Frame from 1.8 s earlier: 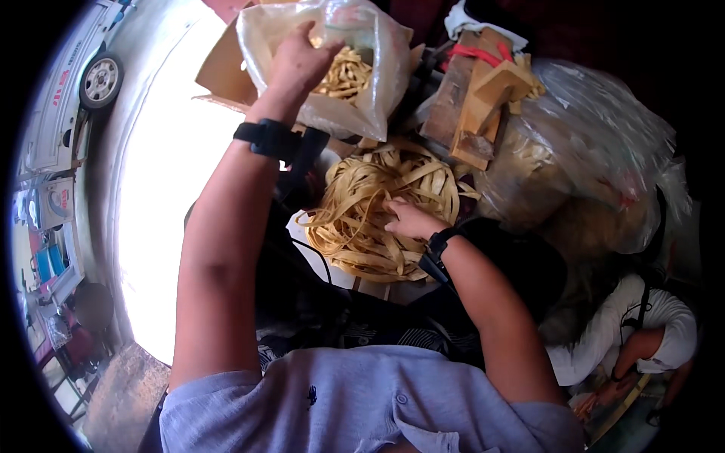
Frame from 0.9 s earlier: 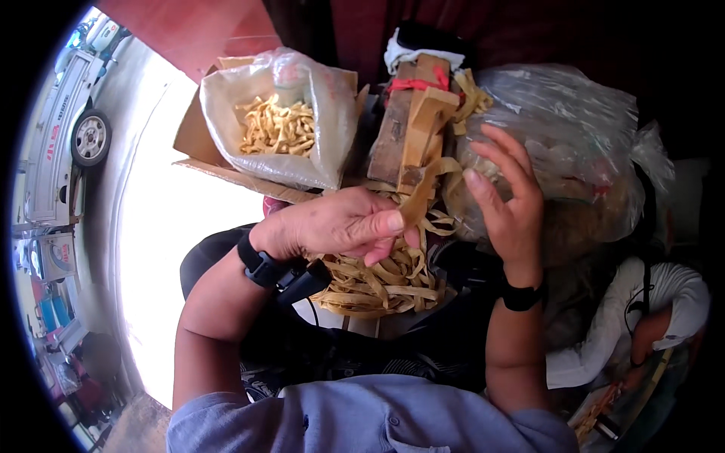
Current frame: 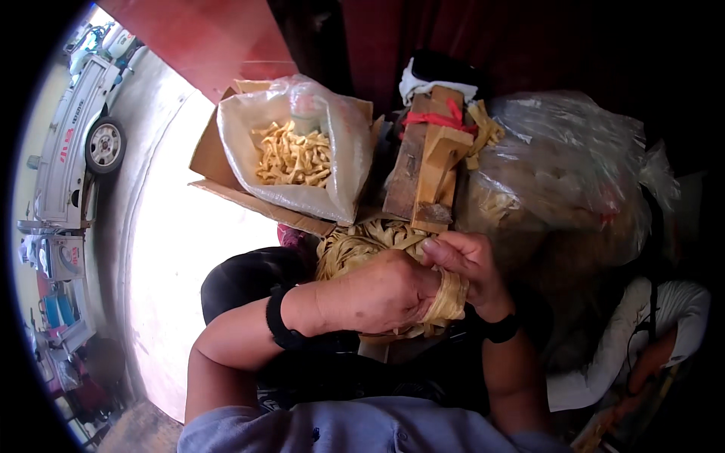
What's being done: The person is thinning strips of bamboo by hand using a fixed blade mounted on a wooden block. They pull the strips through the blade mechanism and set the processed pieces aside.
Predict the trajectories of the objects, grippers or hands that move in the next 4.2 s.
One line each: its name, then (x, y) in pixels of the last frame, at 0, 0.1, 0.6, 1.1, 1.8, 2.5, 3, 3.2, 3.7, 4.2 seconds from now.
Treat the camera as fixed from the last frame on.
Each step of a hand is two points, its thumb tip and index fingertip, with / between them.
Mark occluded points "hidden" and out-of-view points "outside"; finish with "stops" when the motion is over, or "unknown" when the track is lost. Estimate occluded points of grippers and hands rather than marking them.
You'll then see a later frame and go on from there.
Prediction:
long pale yellow strip: (449, 297) (437, 276) (414, 240) (419, 252) (440, 202) (450, 306) (439, 267) (431, 261) (416, 241) (422, 258)
bunch of short knotted yellow strips: hidden hidden hidden hidden hidden (421, 305) hidden hidden hidden (393, 231)
left hand: (432, 305)/(430, 305) (412, 283)/(415, 277) (395, 246)/(411, 237) (397, 218)/(404, 218) (425, 194)/(423, 193) (441, 300)/(437, 309) (413, 274)/(423, 263) (407, 261)/(411, 252) (398, 258)/(406, 253) (416, 258)/(414, 231)
right hand: (428, 245)/(427, 258) (427, 248)/(411, 261) (431, 237)/(426, 235) (435, 241)/(418, 280) (457, 203)/(459, 208) (457, 244)/(454, 236) (432, 261)/(422, 262) (433, 234)/(420, 232) (413, 251)/(416, 251) (432, 239)/(418, 265)

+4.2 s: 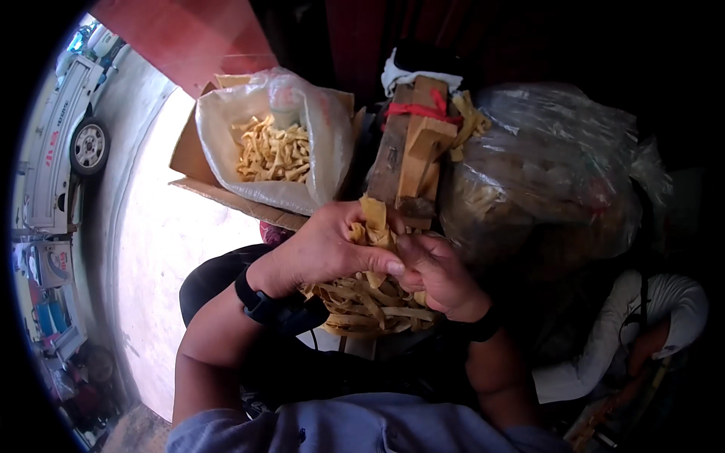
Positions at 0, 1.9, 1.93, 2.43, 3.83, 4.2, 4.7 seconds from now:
long pale yellow strip: (400, 256) (397, 235) (396, 232) (398, 254) (382, 246) (402, 256) (388, 240)
bunch of short knotted yellow strips: (369, 229) (382, 262) (377, 256) (355, 225) (386, 295) (373, 284) (351, 263)
left hand: (393, 257)/(391, 227) (373, 253)/(385, 251) (376, 246)/(389, 245) (389, 238)/(384, 227) (389, 287)/(401, 280) (375, 271)/(388, 256) (364, 258)/(386, 240)
right hand: (410, 236)/(396, 262) (396, 238)/(395, 248) (400, 233)/(394, 253) (410, 240)/(399, 254) (397, 241)/(399, 233) (412, 247)/(418, 236) (403, 242)/(400, 243)

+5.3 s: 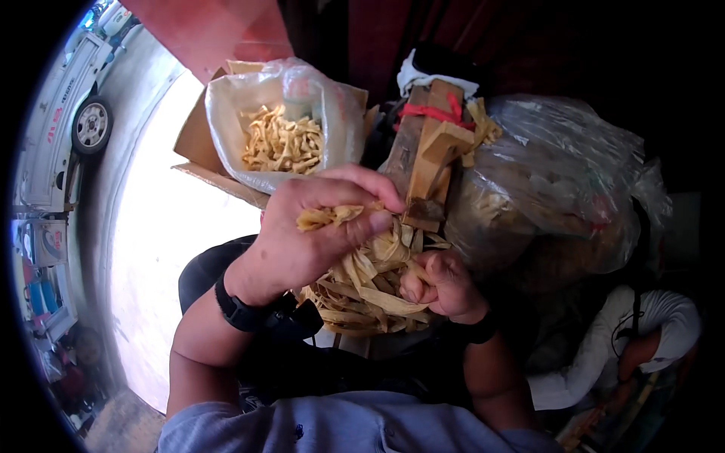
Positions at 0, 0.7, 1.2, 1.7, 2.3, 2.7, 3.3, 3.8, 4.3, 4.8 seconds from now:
long pale yellow strip: (412, 267) (430, 232) (450, 192) (434, 310) (413, 239) (415, 253) (429, 227) (449, 193) (404, 225) (438, 319)
bunch of short knotted yellow strips: (328, 219) (374, 207) (368, 175) (395, 325) (391, 255) (358, 236) (364, 200) (365, 165) hidden hidden
left hand: (389, 223)/(392, 225) (409, 221)/(407, 207) (399, 175)/(388, 180) (437, 349)/(430, 340) (392, 258)/(420, 229) (396, 241)/(398, 244) (407, 216)/(400, 206) (385, 163)/(380, 165) (389, 199)/(390, 201) (437, 342)/(448, 342)
right hand: (433, 256)/(410, 285) (440, 225)/(435, 239) (450, 191)/(461, 194) (430, 234)/(432, 240) (426, 234)/(419, 236) (426, 240)/(415, 266) (439, 225)/(436, 229) (453, 191)/(462, 197) (407, 234)/(416, 231) (431, 265)/(440, 257)

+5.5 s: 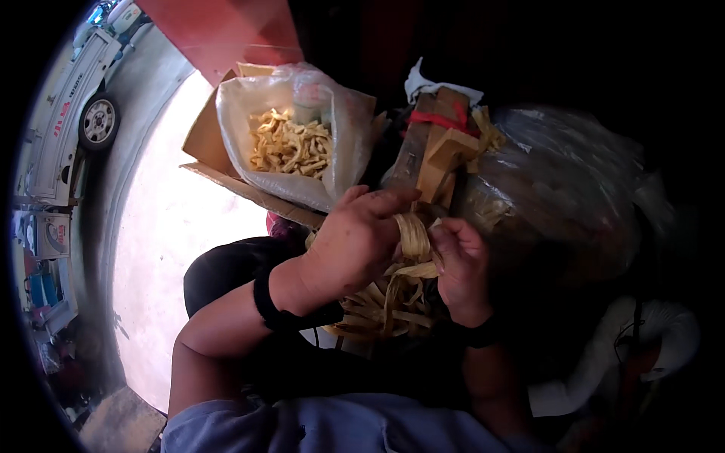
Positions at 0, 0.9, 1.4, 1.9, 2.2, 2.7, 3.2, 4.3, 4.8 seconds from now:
long pale yellow strip: (413, 238) (424, 287) (451, 198) (436, 313) (422, 262) (408, 252) (413, 254) (442, 206) (426, 263)
bunch of short knotted yellow strips: hidden (397, 219) (393, 184) (407, 322) (394, 300) (368, 253) (337, 197) (386, 190) (407, 268)
left hand: (397, 250)/(415, 231) (417, 251)/(414, 237) (409, 187)/(402, 184) (429, 337)/(433, 330) (404, 267)/(417, 252) (386, 259)/(409, 245) (397, 197)/(403, 207) (405, 195)/(415, 186) (419, 293)/(437, 270)
right hand: (439, 231)/(425, 228) (427, 238)/(418, 264) (452, 194)/(465, 200) (436, 243)/(446, 248) (419, 265)/(408, 255) (417, 248)/(416, 244) (435, 248)/(421, 290) (445, 203)/(455, 207) (429, 244)/(419, 245)

